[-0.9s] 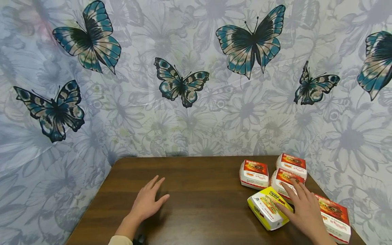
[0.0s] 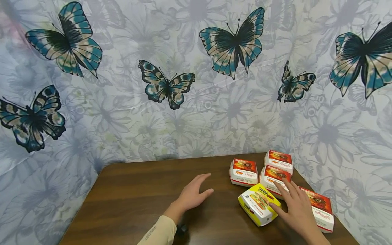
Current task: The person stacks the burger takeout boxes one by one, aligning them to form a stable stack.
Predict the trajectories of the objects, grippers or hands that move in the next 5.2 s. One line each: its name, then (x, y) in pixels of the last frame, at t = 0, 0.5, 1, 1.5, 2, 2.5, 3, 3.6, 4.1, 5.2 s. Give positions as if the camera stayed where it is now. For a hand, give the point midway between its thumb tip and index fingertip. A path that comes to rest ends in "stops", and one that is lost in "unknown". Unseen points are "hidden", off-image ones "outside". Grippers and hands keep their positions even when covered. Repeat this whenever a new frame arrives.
yellow burger box: (259, 204) (259, 204) (259, 204) (262, 206) (261, 205) (247, 202) (221, 203) (194, 204) (191, 208) (191, 208)
left hand: (212, 183) (239, 183) (254, 190) (260, 197) (259, 201) (243, 198) (218, 200) (192, 204) (188, 209) (182, 207)
right hand: (273, 196) (273, 196) (275, 196) (274, 196) (275, 198) (273, 199) (271, 200) (271, 201) (272, 200) (316, 200)

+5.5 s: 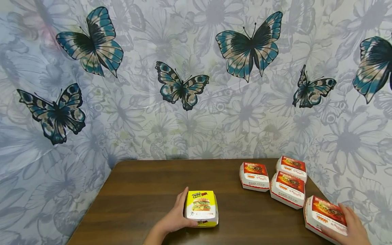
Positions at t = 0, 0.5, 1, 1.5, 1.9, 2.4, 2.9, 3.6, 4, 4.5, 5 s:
yellow burger box: (202, 208) (201, 208) (201, 208) (202, 206) (204, 205) (207, 205) (209, 205) (211, 206) (211, 206) stops
red and white burger box: (326, 218) (328, 218) (330, 219) (331, 219) (322, 209) (291, 191) (264, 184) (233, 190) (223, 192) (216, 193) (213, 194)
left hand: (192, 205) (192, 206) (192, 205) (193, 204) (196, 203) (199, 203) (201, 203) (204, 203) stops

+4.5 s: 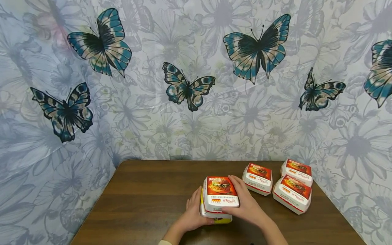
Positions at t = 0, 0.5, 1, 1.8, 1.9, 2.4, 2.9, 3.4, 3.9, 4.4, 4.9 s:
left hand: (208, 204) (209, 203) (206, 201) (208, 193) (208, 193) (208, 194) stops
right hand: (224, 193) (220, 193) (219, 193) (219, 193) (219, 193) (222, 192) (247, 184) (290, 187) (303, 192) stops

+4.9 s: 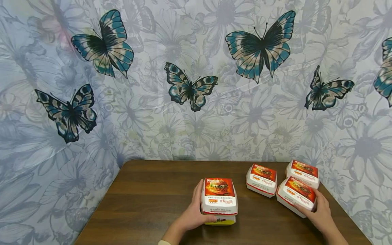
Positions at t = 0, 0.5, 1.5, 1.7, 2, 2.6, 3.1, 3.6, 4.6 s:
red and white burger box: (296, 196) (297, 197) (296, 185) (289, 181) (279, 178) (265, 176) (246, 175) (230, 179) (219, 182)
right hand: (308, 197) (309, 198) (307, 187) (299, 182) (289, 179) (274, 175) (255, 174) (239, 177) (228, 182)

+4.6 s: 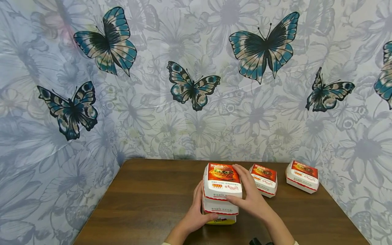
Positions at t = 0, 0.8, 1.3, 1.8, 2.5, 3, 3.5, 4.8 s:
left hand: (211, 197) (211, 199) (210, 199) (206, 195) (207, 188) (209, 188) (209, 188) (204, 184)
right hand: (230, 182) (231, 182) (231, 182) (234, 184) (237, 188) (238, 187) (237, 188) (270, 183)

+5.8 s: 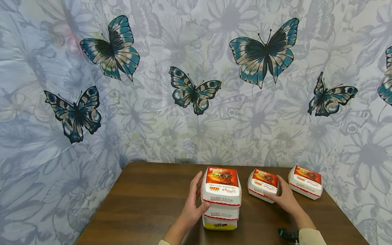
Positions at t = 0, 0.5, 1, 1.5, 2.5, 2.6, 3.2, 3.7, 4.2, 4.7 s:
red and white burger box: (263, 185) (264, 185) (265, 187) (266, 183) (250, 161) (248, 160) (237, 164) (229, 167) (225, 170) (224, 171)
right hand: (273, 186) (273, 186) (275, 187) (275, 183) (261, 159) (259, 159) (247, 163) (238, 166) (235, 168) (234, 169)

